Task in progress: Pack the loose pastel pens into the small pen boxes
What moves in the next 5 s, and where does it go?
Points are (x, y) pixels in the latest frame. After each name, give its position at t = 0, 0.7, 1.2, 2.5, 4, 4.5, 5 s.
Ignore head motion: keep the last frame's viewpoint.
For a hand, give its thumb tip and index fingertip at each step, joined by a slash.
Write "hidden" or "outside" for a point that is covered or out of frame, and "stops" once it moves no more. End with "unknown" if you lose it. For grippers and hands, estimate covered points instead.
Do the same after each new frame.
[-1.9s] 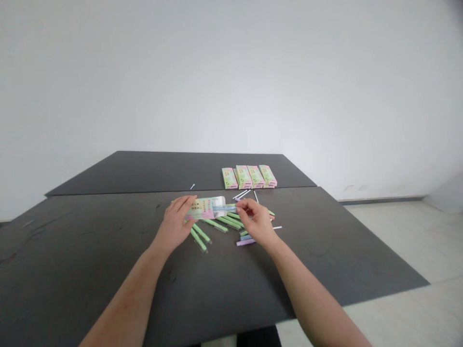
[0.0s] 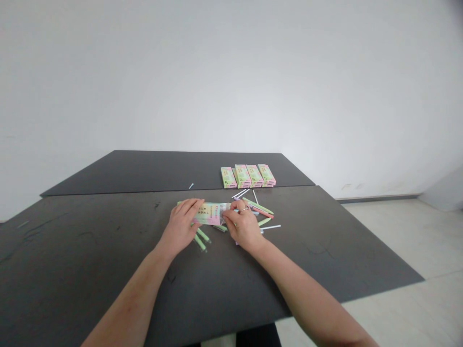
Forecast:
left hand: (196, 220)/(204, 202) (198, 219)/(202, 200) (201, 221)/(205, 201) (204, 222)/(207, 202) stops
right hand: (227, 216)/(221, 217) (232, 215)/(227, 209) (229, 218)/(226, 216) (234, 208)/(228, 203) (232, 209)/(226, 201) (232, 210)/(227, 197) (231, 214)/(225, 198)

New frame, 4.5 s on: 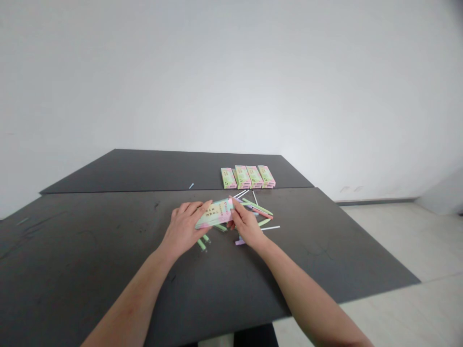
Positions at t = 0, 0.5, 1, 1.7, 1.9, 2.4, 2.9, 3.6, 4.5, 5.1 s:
green and pink pen box: (211, 214) (210, 214) (209, 214) (207, 213) (206, 214) (207, 214) (210, 214) (209, 213) (210, 195) (197, 202)
left hand: (208, 224)/(211, 203) (207, 224)/(209, 202) (206, 224)/(209, 203) (204, 223)/(207, 201) (204, 223)/(207, 202) (204, 222)/(207, 201) (210, 224)/(208, 200) (203, 211)/(201, 202) (206, 214)/(206, 199) (200, 208)/(200, 202)
right hand: (232, 211)/(227, 198) (231, 215)/(226, 199) (225, 221)/(227, 199) (223, 225)/(224, 199) (221, 229)/(224, 199) (221, 228)/(224, 199) (223, 217)/(228, 197) (213, 204)/(219, 195) (204, 210)/(213, 202) (200, 210)/(202, 197)

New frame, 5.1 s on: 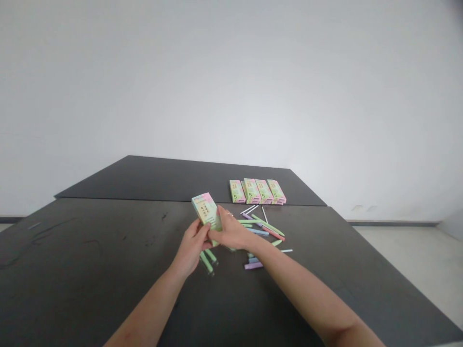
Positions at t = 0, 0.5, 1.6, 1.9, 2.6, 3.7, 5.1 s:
green and pink pen box: (208, 217) (205, 217) (202, 209) (205, 213) (211, 222) (223, 216) (215, 232)
green and pink pen box: (237, 191) hidden (222, 233) (222, 239) (231, 252) stops
left hand: (212, 223)/(212, 217) (205, 223)/(206, 216) (203, 217)/(203, 210) (205, 218)/(206, 213) (210, 222)/(212, 218) (211, 225)/(206, 208) (225, 241)/(224, 214)

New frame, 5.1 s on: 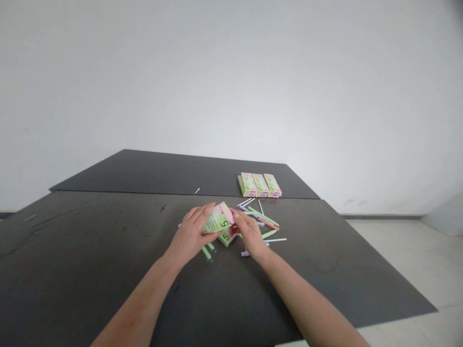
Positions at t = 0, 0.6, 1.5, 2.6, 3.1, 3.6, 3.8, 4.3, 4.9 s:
green and pink pen box: (210, 222) (209, 223) (208, 224) (202, 223) (201, 219) (200, 218) (205, 217) (211, 215) (230, 185)
left hand: (219, 230)/(218, 204) (217, 232)/(218, 207) (216, 231)/(216, 207) (213, 230)/(213, 208) (212, 226)/(209, 204) (212, 224)/(210, 203) (213, 225)/(215, 205) (209, 228)/(221, 217) (197, 222)/(208, 204)
right hand: (234, 214)/(223, 210) (232, 218)/(225, 204) (233, 222)/(225, 206) (228, 230)/(221, 208) (226, 232)/(224, 208) (227, 228)/(222, 211) (231, 213)/(220, 219) (223, 224)/(217, 224) (235, 191)/(236, 189)

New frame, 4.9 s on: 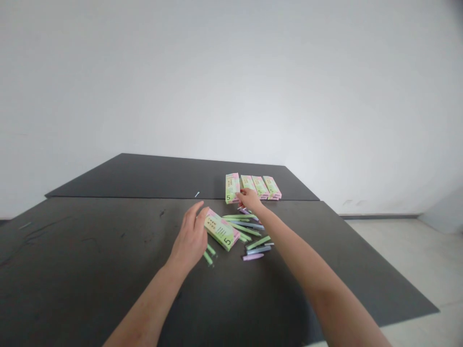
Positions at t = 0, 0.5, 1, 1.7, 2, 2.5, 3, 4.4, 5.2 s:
green and pink pen box: (220, 229) (220, 229) (220, 229) (220, 229) (217, 229) (217, 227) (219, 217) (230, 224) (227, 224)
left hand: (201, 226)/(211, 207) (201, 226)/(212, 211) (201, 227)/(212, 213) (195, 225)/(205, 212) (193, 225)/(202, 211) (197, 219)/(200, 209) (215, 222)/(203, 203) (217, 227)/(219, 209) (225, 237)/(222, 212)
right hand: (236, 194)/(237, 192) (233, 194)/(237, 191) (228, 195)/(232, 192) (226, 197)/(231, 192) (210, 223)/(221, 214) (214, 232)/(223, 221) (219, 231)/(229, 208) (237, 226)/(234, 225) (235, 230)/(235, 219)

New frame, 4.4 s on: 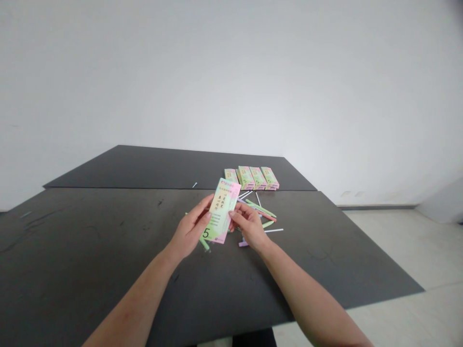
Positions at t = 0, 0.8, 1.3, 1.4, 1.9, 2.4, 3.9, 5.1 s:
green and pink pen box: (221, 210) (218, 210) (220, 215) (219, 217) (219, 216) (214, 212) (212, 216) (210, 210)
left hand: (210, 214)/(213, 197) (218, 224)/(215, 200) (210, 225)/(215, 212) (212, 229)/(215, 216) (214, 224)/(218, 209) (216, 223)/(214, 198) (212, 226)/(221, 206) (208, 220)/(210, 199)
right hand: (230, 213)/(228, 213) (227, 217)/(227, 207) (232, 219)/(229, 207) (232, 220)/(229, 209) (226, 224)/(226, 211) (225, 213)/(230, 213) (231, 223)/(225, 217) (240, 203)/(237, 199)

